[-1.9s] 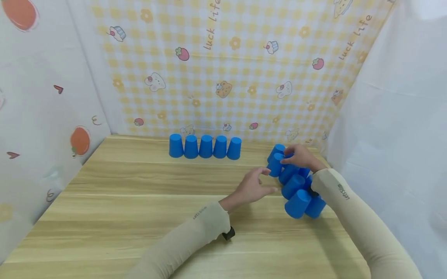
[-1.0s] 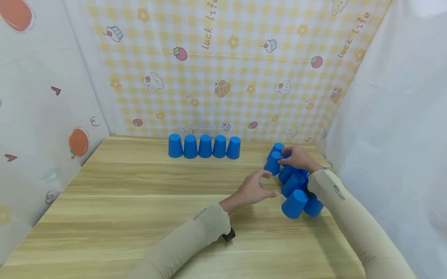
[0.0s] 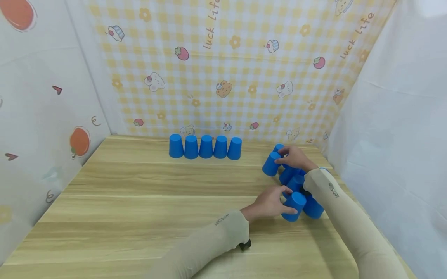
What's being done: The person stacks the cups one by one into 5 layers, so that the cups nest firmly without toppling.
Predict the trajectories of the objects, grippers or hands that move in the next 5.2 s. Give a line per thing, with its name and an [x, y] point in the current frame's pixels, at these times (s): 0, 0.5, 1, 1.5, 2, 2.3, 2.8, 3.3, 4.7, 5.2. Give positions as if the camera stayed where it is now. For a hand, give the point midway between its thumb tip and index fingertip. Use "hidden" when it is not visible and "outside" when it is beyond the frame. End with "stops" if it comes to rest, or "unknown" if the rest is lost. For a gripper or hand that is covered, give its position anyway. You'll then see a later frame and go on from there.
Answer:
blue plastic cup: [272, 164] [271, 164] [271, 164] [268, 163] [263, 161] [257, 159] [251, 153] [247, 149] [235, 142] [234, 137]
blue plastic cup: [294, 206] [294, 207] [290, 205] [285, 203] [272, 195] [265, 190] [250, 177] [236, 165] [206, 139] [207, 132]
left hand: [293, 203] [295, 202] [292, 199] [289, 197] [276, 189] [268, 184] [251, 170] [236, 158] [204, 129] [204, 124]
right hand: [275, 156] [274, 156] [273, 156] [271, 154] [265, 153] [260, 151] [253, 146] [249, 141] [237, 132] [236, 127]

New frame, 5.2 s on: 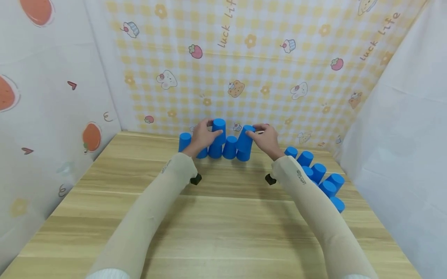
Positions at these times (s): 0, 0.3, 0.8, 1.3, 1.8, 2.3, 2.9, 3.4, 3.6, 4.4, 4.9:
right hand: [248, 128] [245, 125] [245, 123] [243, 123] [242, 122] [243, 122] [243, 122] [245, 123] [247, 125] [254, 132] [264, 138]

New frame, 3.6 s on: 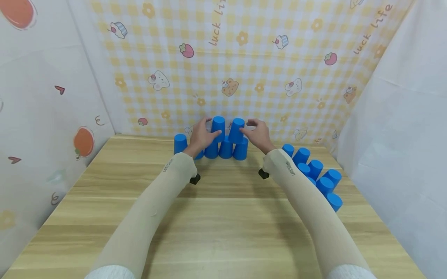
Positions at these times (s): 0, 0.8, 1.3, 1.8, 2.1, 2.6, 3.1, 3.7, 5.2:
blue plastic cup: [303, 169] [303, 169] [303, 169] [303, 169] [303, 169] [303, 169] [303, 169] [288, 189] [259, 197]
blue plastic cup: hidden hidden [301, 195] [301, 195] [301, 195] [301, 195] [301, 195] [293, 195] [268, 200]
left hand: [213, 124] [212, 126] [218, 131] [220, 136] [221, 138] [220, 140] [220, 138] [219, 141] [243, 160]
right hand: [242, 124] [249, 130] [259, 137] [275, 143] [282, 145] [293, 147] [295, 157] [288, 159] [263, 163]

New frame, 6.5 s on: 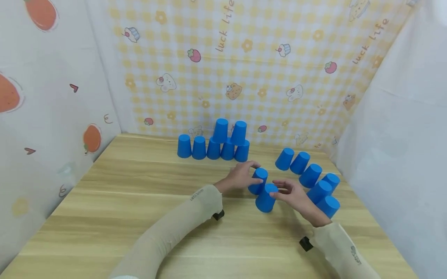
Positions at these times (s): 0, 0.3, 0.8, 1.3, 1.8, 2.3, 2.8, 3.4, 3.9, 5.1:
blue plastic cup: [258, 181] [253, 180] [242, 174] [233, 170] [220, 158] [202, 144] [195, 134] [190, 129] [189, 129] hidden
blue plastic cup: [267, 198] [267, 198] [266, 197] [258, 189] [252, 181] [244, 179] [237, 171] [220, 155] [209, 140] [204, 130]
left hand: [260, 173] [255, 172] [243, 165] [232, 160] [218, 148] [199, 134] [191, 124] [185, 120] [184, 119] unknown
right hand: [271, 187] [270, 189] [269, 189] [261, 180] [254, 172] [244, 169] [235, 162] [219, 146] [208, 132] [202, 124]

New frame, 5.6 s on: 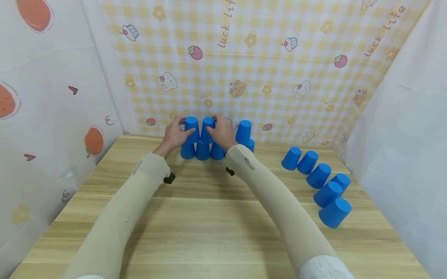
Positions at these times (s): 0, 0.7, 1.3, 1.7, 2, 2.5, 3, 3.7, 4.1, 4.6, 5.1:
left hand: [187, 122] [185, 126] [184, 128] [190, 131] [197, 135] [209, 143] [220, 151] [229, 158] [236, 162] stops
right hand: [206, 122] [207, 121] [219, 119] [229, 121] [238, 125] [252, 136] [276, 147] [307, 153] [316, 160] [318, 164] [317, 164]

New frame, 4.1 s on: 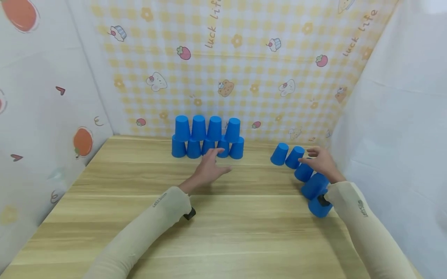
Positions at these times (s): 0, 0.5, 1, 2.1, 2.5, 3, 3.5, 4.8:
blue plastic cup: [304, 171] [302, 169] [299, 167] [284, 168] [286, 167] [286, 167] [287, 167] [274, 168]
blue plastic cup: [314, 186] [314, 186] [314, 186] [302, 188] stops
left hand: [226, 158] [225, 160] [225, 160] [243, 165] [256, 166] [266, 165] [280, 160] [275, 161]
right hand: [302, 154] [304, 158] [303, 159] [293, 159] [299, 167] [301, 180] [301, 183] [300, 184]

